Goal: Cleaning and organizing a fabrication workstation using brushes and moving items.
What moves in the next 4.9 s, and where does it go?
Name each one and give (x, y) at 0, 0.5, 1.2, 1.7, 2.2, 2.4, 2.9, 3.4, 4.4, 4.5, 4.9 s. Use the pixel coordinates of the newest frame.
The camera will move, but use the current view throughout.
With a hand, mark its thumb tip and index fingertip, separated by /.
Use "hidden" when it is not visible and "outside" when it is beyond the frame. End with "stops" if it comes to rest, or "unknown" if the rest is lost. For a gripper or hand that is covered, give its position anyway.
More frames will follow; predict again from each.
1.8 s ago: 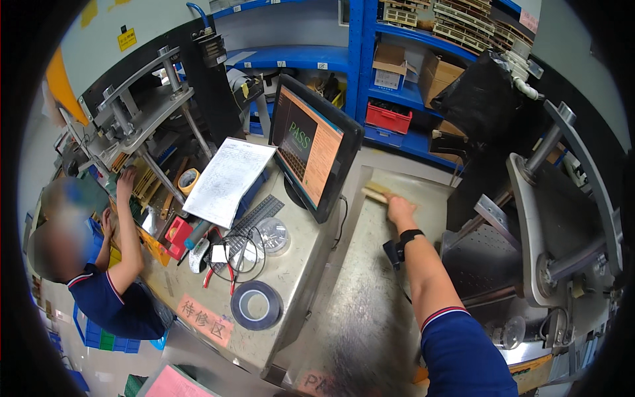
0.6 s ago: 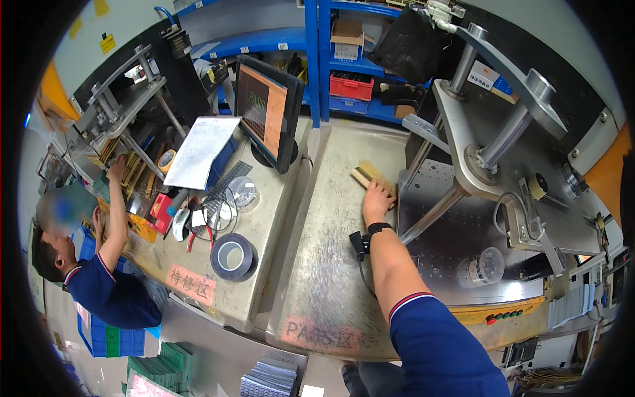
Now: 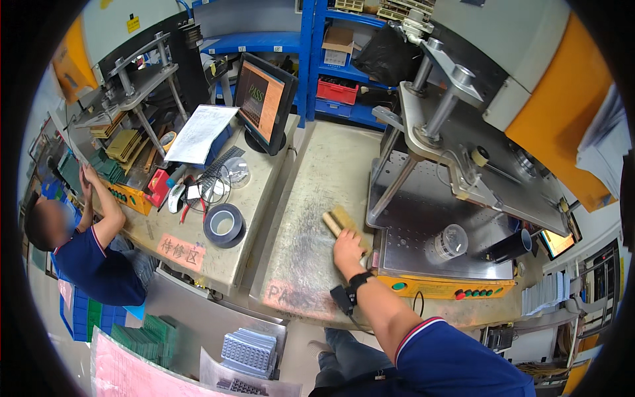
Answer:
wooden hand brush: (343, 228) (342, 235) (381, 184) (405, 191) (349, 246) (315, 191) (288, 228) (323, 196) (343, 222) (346, 224) (346, 253)
pink sheet in plastic sleeve: (144, 372) (175, 371) (206, 384) (234, 376) (331, 352) (331, 356) (338, 362) (337, 361) (330, 343) stops
left hand: outside outside outside outside (320, 382)/(318, 373) (323, 386)/(322, 377) (335, 392)/(336, 385) (335, 382)/(331, 375) (331, 364)/(327, 358) stops
right hand: (343, 241)/(349, 229) (354, 257)/(356, 243) (397, 192)/(392, 184) (408, 207)/(411, 198) (367, 261)/(364, 247) (336, 203)/(332, 195) (308, 226)/(296, 225) (340, 205)/(332, 197) (346, 231)/(352, 222) (346, 236)/(353, 226) (345, 260)/(355, 247)

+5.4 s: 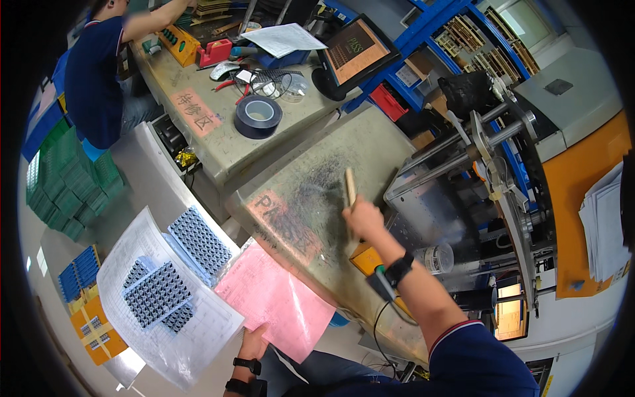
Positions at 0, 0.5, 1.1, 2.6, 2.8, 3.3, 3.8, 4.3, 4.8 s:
wooden hand brush: (351, 197) (317, 203) (306, 236) (331, 224) (292, 252) (285, 267) (310, 243) (309, 151) (285, 252)
right hand: (348, 209)/(359, 204) (333, 212)/(332, 207) (332, 236)/(317, 226) (328, 245)/(335, 238) (303, 278)/(305, 263) (303, 285)/(303, 266) (325, 260)/(327, 247) (322, 167)/(317, 158) (316, 264)/(300, 250)

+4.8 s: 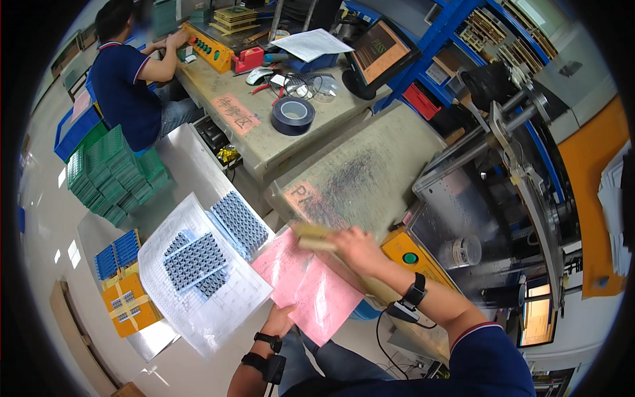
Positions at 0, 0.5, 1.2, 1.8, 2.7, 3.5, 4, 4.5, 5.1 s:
wooden hand brush: (316, 237) (318, 295) (352, 291) (365, 326) (313, 270) (413, 325) (491, 334) (493, 342) (527, 333)
left hand: (296, 307)/(293, 290) (293, 316)/(289, 300) (277, 316)/(275, 308) (341, 258)/(339, 250) (286, 288)/(287, 271) (248, 320)/(253, 311) (300, 286)/(309, 273) (323, 297)/(331, 280) (264, 376)/(251, 362)
right hand: (344, 249)/(330, 235) (339, 313)/(330, 294) (341, 292)/(349, 279) (367, 325)/(374, 322) (320, 272)/(326, 265) (393, 326)/(394, 318) (469, 338)/(474, 334) (486, 344)/(487, 346) (499, 320)/(502, 315)

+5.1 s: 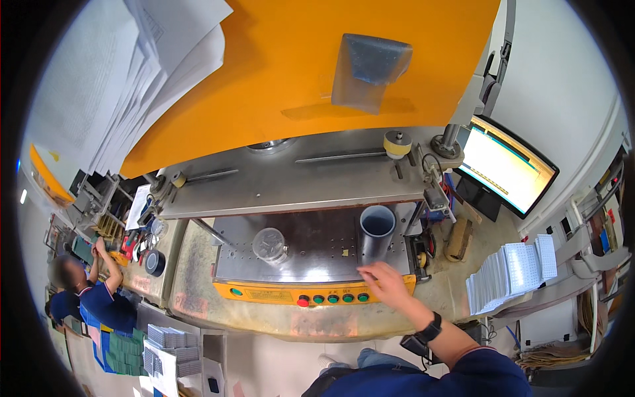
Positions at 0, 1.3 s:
dark blue film roll: (376, 232) (181, 280)
right hand: (371, 275)/(369, 266) (181, 291)/(187, 281)

